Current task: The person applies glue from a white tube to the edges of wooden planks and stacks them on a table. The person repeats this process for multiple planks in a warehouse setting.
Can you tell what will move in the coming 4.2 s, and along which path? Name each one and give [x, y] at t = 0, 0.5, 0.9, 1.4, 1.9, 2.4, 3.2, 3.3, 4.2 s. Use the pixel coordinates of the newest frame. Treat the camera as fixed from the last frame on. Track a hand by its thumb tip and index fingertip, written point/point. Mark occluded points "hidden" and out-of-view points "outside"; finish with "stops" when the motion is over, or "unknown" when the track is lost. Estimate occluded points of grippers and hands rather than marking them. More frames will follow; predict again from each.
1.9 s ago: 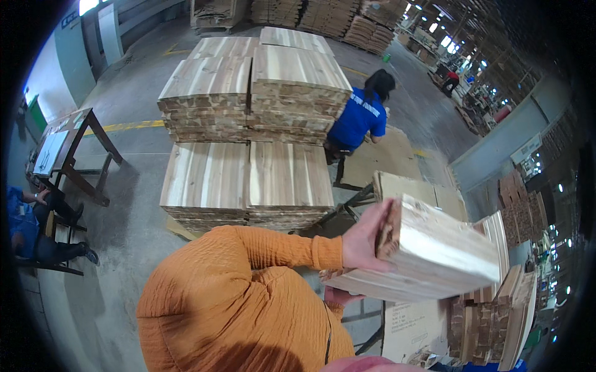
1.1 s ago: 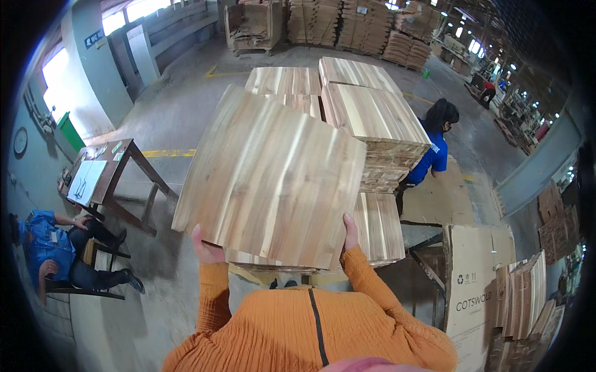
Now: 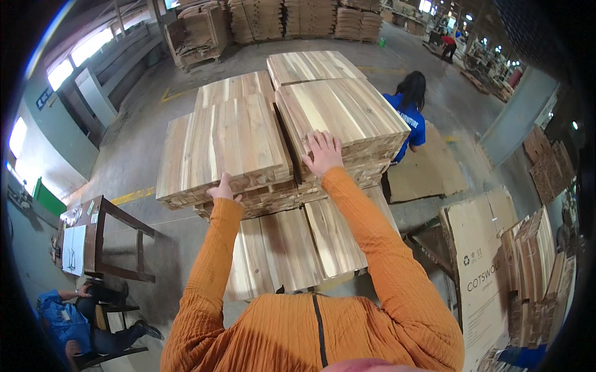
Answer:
bundle of wooden planks: [226, 149] [223, 124] [225, 103] [228, 88] [234, 86] [241, 93] stops
left hand: [225, 169]/[216, 185] [226, 139]/[208, 163] [229, 112]/[209, 135] [231, 94]/[210, 113] [237, 92]/[217, 110] [298, 193]/[299, 197] [432, 314]/[429, 312] [435, 326]/[432, 324] [503, 260]/[501, 257]
right hand: [305, 154]/[311, 131] [305, 157]/[311, 135] [306, 159]/[312, 136] [307, 162]/[312, 138] [305, 163]/[313, 138] [319, 164]/[321, 146] [485, 317]/[482, 321] [488, 327]/[483, 332] [520, 313]/[517, 314]

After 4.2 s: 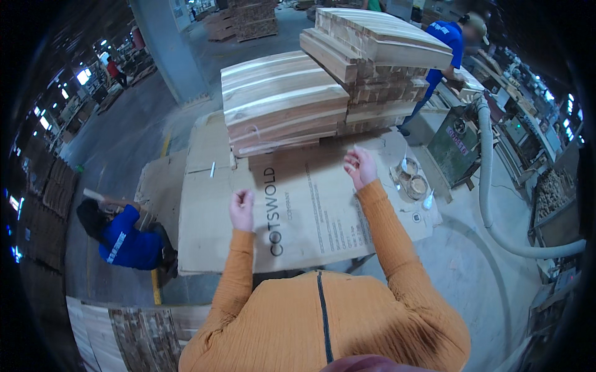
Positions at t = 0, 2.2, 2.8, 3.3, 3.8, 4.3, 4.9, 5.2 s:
bundle of wooden planks: [282, 98] [359, 255] [337, 174] [346, 170] [334, 165] [342, 170] [354, 161] [346, 164]
left hand: [251, 193]/[249, 191] [291, 308]/[301, 289] [312, 243]/[245, 212] [322, 222]/[268, 198] [302, 214]/[249, 192] [312, 210]/[259, 190] [332, 206]/[261, 186] [329, 206]/[257, 188]
right hand: [356, 146]/[355, 148] [427, 211]/[408, 215] [438, 153]/[410, 156] [449, 182]/[442, 180] [414, 188]/[413, 184] [415, 182]/[414, 180] [414, 174]/[415, 171] [412, 119]/[408, 117]

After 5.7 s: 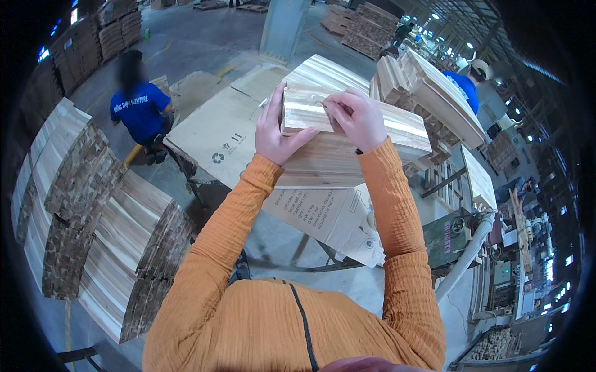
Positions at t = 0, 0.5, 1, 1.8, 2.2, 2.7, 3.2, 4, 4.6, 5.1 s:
white glue tube: [385, 242] [385, 242] [385, 242] [385, 242] [385, 242] [385, 242] [385, 242] [385, 242] [392, 233] [431, 114]
right hand: [331, 107]/[330, 104] [327, 122]/[327, 102] [331, 120]/[330, 101] [321, 136]/[324, 109] [325, 124]/[331, 99] [322, 123]/[332, 96] [315, 134]/[321, 102] [422, 224]/[413, 228] [385, 235]/[391, 242] [432, 122]/[427, 114]

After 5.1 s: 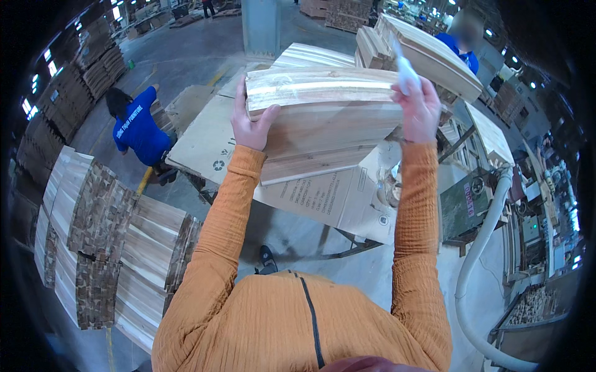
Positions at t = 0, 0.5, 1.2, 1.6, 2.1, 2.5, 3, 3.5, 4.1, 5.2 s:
bundle of wooden planks: [326, 119] [317, 112] [316, 111] [316, 112] [317, 113] [317, 113] [316, 112] [317, 112] [317, 111] [327, 116]
white glue tube: [406, 73] [328, 55] [319, 62] [319, 62] [319, 63] [319, 64] [320, 64] [321, 64] [324, 63] [403, 217]
right hand: [412, 80]/[406, 74] [336, 40]/[337, 51] [323, 46]/[324, 54] [324, 47]/[326, 55] [323, 49]/[324, 55] [324, 49]/[325, 56] [325, 48]/[325, 56] [327, 49]/[327, 56] [328, 47]/[329, 56] [399, 216]/[402, 218]

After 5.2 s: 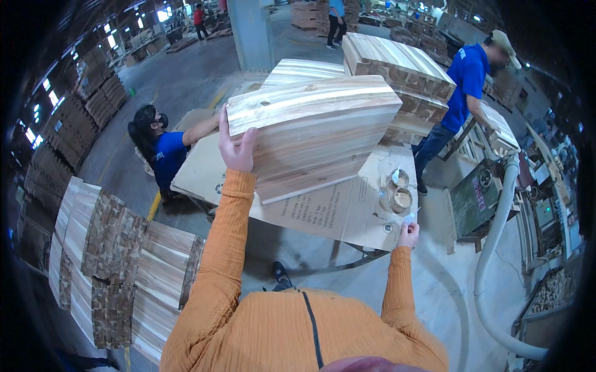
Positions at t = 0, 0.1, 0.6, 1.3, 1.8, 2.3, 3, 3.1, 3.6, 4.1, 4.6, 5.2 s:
bundle of wooden planks: [312, 132] [311, 133] [312, 136] [317, 136] [303, 140] [301, 139] [346, 123] [354, 109] [403, 99] [409, 60] [403, 49] [398, 46]
bundle of wooden planks: [305, 72] [305, 72] [305, 72] [305, 72] [305, 72] [305, 72] [305, 72] [305, 72] [305, 72] [305, 72] [305, 72] [302, 86]
left hand: [253, 128]/[227, 105] [254, 132]/[228, 107] [257, 143]/[227, 114] [263, 140]/[231, 112] [221, 136]/[211, 108] [234, 176]/[237, 174] [244, 146]/[260, 146] [256, 123]/[260, 112] [339, 54]/[340, 54] [352, 18]/[350, 29] [373, 45]/[364, 27] [261, 96]/[254, 103]
right hand: [404, 221]/[407, 222] [401, 223]/[405, 224] [399, 226]/[405, 225] [416, 212]/[413, 209] [399, 156]/[408, 122] [364, 135]/[383, 107] [421, 171]/[431, 148] [439, 178]/[436, 157] [473, 150]/[481, 151] [447, 90]/[468, 95] [407, 74]/[424, 64] [342, 107]/[346, 116]

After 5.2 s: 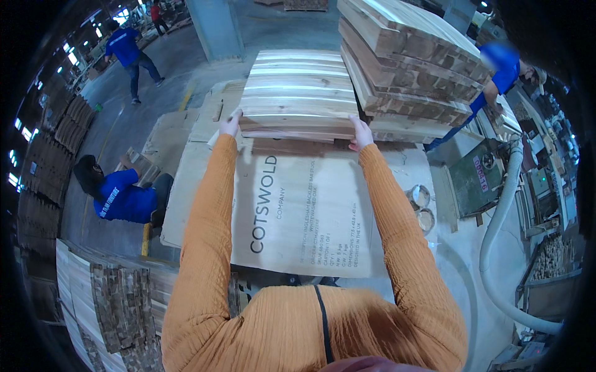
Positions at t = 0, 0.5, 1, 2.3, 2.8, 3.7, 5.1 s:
bundle of wooden planks: [298, 95] [292, 100] [281, 158] [313, 215] [335, 228] [340, 266] [342, 300]
left hand: [240, 108]/[232, 115] [239, 118]/[241, 125] [218, 199]/[224, 193] [214, 294]/[203, 250] [234, 268]/[193, 223] [248, 272]/[196, 234] [260, 291]/[200, 243]
right hand: [350, 115]/[352, 121] [351, 119]/[350, 122] [346, 164]/[338, 155] [456, 225]/[447, 221] [422, 212]/[423, 204] [413, 208]/[415, 203] [332, 191]/[321, 185]

